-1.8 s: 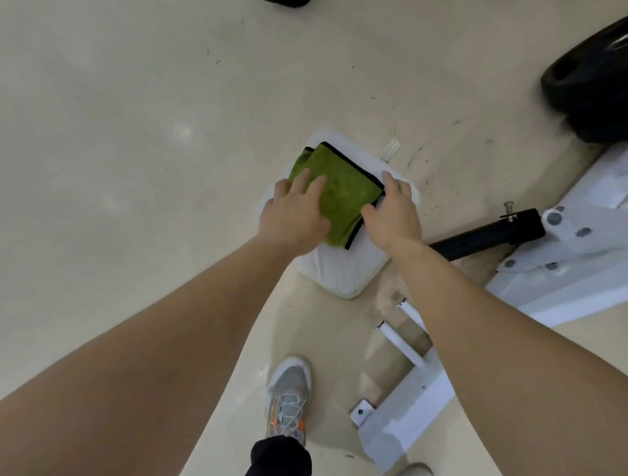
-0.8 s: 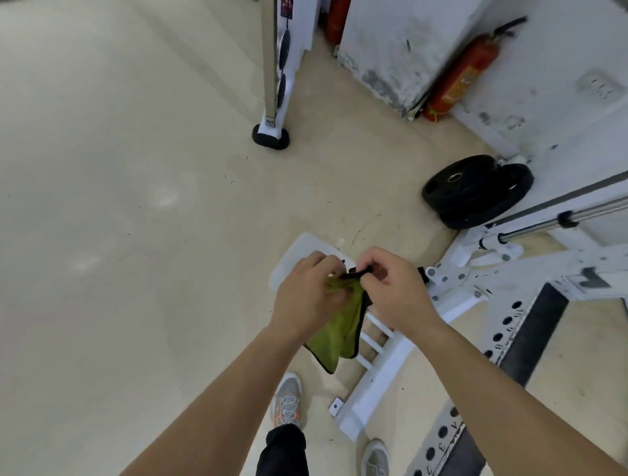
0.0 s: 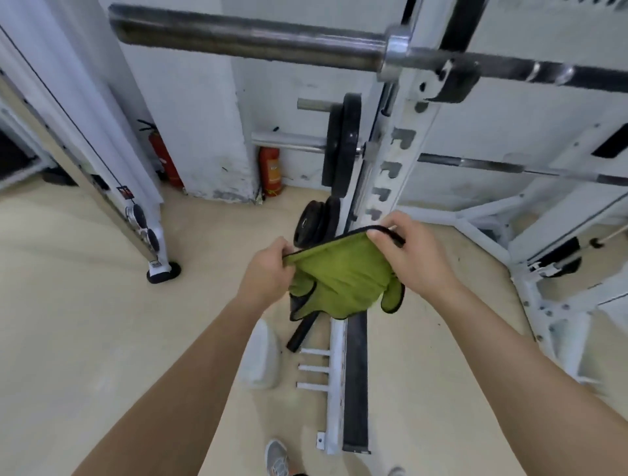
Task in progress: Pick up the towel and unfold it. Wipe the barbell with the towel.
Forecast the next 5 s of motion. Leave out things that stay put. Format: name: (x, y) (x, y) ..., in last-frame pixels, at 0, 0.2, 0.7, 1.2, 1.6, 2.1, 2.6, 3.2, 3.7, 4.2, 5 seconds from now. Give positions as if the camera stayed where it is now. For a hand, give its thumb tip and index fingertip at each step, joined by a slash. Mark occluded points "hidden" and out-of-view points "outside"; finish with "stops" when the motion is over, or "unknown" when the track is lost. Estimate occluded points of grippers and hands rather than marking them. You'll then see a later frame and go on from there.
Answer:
green towel with black trim: (343, 275) (425, 304) outside outside (592, 103) (587, 98) outside (585, 105) (515, 95) (553, 81) (497, 78)
left hand: (287, 265)/(291, 259) (350, 253)/(359, 242) (603, 140)/(585, 162) outside (619, 58)/(572, 82) (616, 48)/(578, 80) outside (531, 31)/(519, 63) (506, 80)/(477, 94) (544, 73)/(547, 67) (501, 67)/(507, 62)
right hand: (370, 228)/(379, 237) (462, 305)/(476, 293) outside outside (612, 121)/(624, 82) (625, 112)/outside outside (540, 97)/(548, 79) (561, 78)/(549, 50) (595, 96)/(604, 83) (548, 65)/(540, 58)

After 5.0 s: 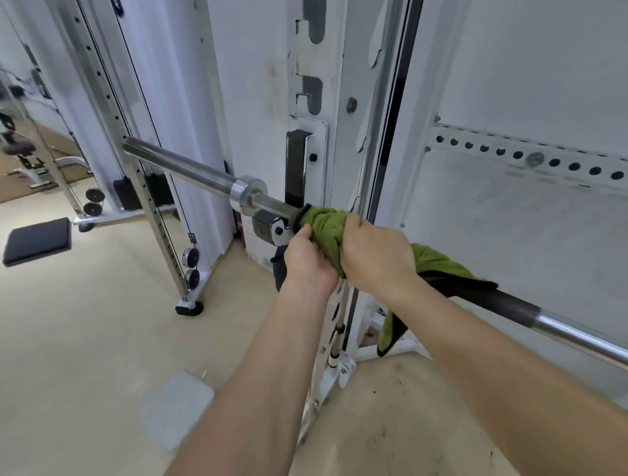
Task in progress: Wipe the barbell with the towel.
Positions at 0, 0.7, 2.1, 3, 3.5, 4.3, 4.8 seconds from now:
green towel with black trim: (334, 236) (268, 203) (263, 204) (279, 218) (291, 227) (432, 269) outside
left hand: (314, 227)/(339, 224) (225, 187)/(233, 185) (234, 186)/(240, 192) (268, 209)/(266, 208) (242, 174)/(254, 181) (401, 253)/(404, 251) (615, 318)/(555, 316)
right hand: (355, 237)/(357, 229) (274, 157)/(262, 123) (258, 210)/(273, 190) (273, 214)/(288, 199) (303, 233)/(318, 211) (458, 286)/(457, 280) outside

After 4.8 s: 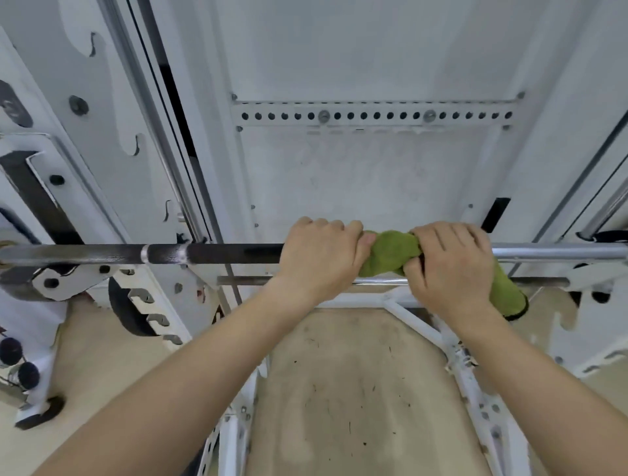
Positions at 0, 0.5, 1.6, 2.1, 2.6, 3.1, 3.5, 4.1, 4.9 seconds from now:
green towel with black trim: (394, 251) (385, 251) (565, 257) (561, 270) (547, 257) outside outside outside outside
left hand: (366, 231)/(341, 245) (378, 227)/(352, 244) (551, 240)/(512, 250) (578, 251)/(547, 242) (533, 244)/(512, 248) outside outside outside outside
right hand: (422, 249)/(421, 239) (406, 252)/(403, 243) (560, 227)/(575, 249) (560, 281)/(555, 270) (540, 254)/(519, 238) outside outside outside outside

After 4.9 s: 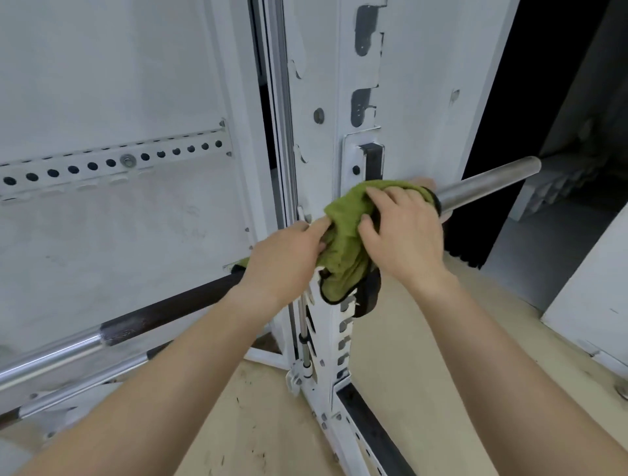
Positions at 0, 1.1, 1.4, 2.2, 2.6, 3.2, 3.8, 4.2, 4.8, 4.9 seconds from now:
green towel with black trim: (345, 231) (363, 231) (352, 226) (391, 240) (391, 250) (364, 267) (393, 285) (560, 294) (600, 240) (582, 230)
left hand: (321, 237)/(324, 225) (348, 241)/(335, 243) (338, 243)/(333, 236) (346, 236)/(346, 221) (333, 255)/(330, 227) (347, 276)/(351, 259) (382, 278)/(375, 261) (542, 252)/(535, 225) (616, 218)/(584, 212) (595, 206)/(568, 201)
right hand: (368, 216)/(371, 194) (387, 228)/(391, 214) (364, 251)/(356, 221) (420, 236)/(426, 222) (426, 255)/(425, 245) (382, 292)/(372, 290) (406, 321)/(393, 318) (563, 302)/(541, 283) (590, 209)/(611, 204) (576, 208)/(597, 197)

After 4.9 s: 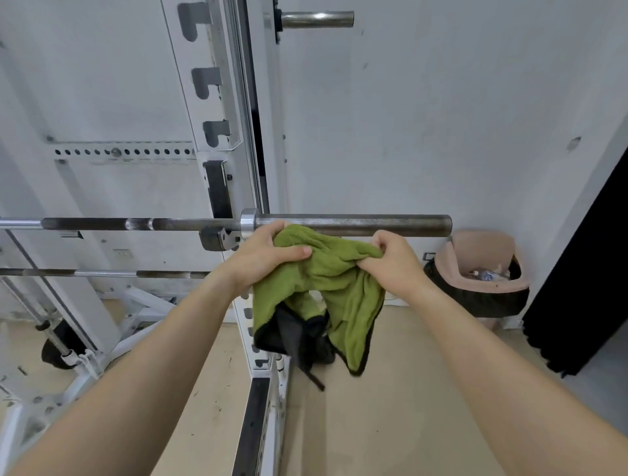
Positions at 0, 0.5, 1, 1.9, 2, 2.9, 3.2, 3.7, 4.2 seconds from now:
green towel with black trim: (322, 275) (323, 198) (291, 234) (353, 234) (321, 232) (317, 227) (394, 227) (301, 229) (299, 240)
left hand: (313, 251)/(307, 241) (295, 168)/(282, 147) (285, 207)/(279, 220) (348, 206)/(337, 224) (317, 204)/(305, 223) (300, 200)/(291, 217) (366, 213)/(365, 227) (292, 204)/(281, 222) (281, 210)/(277, 226)
right hand: (359, 261)/(375, 256) (352, 182)/(366, 166) (298, 217)/(306, 224) (365, 213)/(370, 225) (331, 213)/(339, 225) (333, 217)/(342, 225) (405, 213)/(408, 217) (318, 215)/(325, 226) (298, 205)/(307, 219)

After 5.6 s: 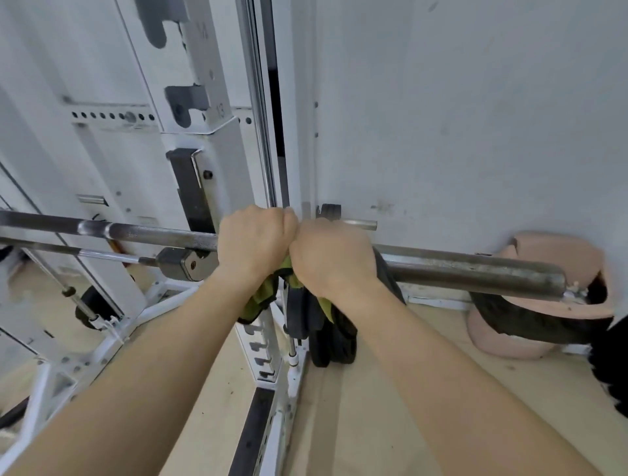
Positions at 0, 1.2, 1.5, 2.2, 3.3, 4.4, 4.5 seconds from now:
green towel with black trim: (289, 273) (302, 261) (304, 267) (489, 295) (534, 299) (548, 305) (542, 305)
left hand: (268, 229)/(267, 240) (304, 214)/(290, 232) (295, 218)/(282, 242) (480, 241)/(472, 260) (508, 245)/(503, 263) (538, 237)/(503, 259) (535, 238)/(503, 262)
right hand: (303, 233)/(312, 245) (329, 250)/(333, 247) (323, 221)/(330, 239) (522, 251)/(509, 254) (565, 292)/(564, 276) (558, 281)/(579, 273) (560, 284)/(564, 276)

